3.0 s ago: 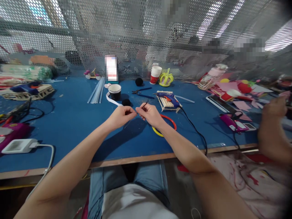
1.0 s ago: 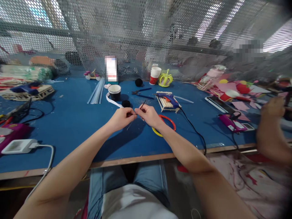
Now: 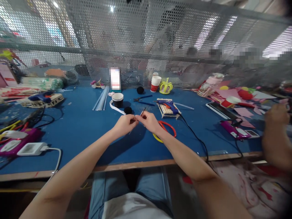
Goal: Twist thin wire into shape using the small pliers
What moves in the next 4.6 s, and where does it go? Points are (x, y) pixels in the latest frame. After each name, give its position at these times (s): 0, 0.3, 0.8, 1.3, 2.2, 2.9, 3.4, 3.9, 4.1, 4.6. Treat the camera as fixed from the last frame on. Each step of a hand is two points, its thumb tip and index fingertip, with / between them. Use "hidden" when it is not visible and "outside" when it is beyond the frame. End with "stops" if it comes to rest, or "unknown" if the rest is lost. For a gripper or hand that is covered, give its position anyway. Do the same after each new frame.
thin metal wire: (138, 119) (137, 119) (138, 119) (137, 119) (137, 120) (133, 115) (133, 114) (137, 119) stops
left hand: (137, 122)/(136, 124) (139, 121)/(135, 125) (137, 122)/(136, 125) (137, 122)/(135, 126) (137, 123)/(135, 125) (135, 115)/(132, 117) (135, 115)/(132, 117) (137, 121)/(135, 123) stops
right hand: (135, 116)/(141, 120) (136, 116)/(138, 118) (136, 115)/(141, 120) (135, 116)/(138, 119) (135, 116)/(139, 120) (130, 122)/(133, 124) (132, 122)/(134, 125) (136, 117)/(137, 119) stops

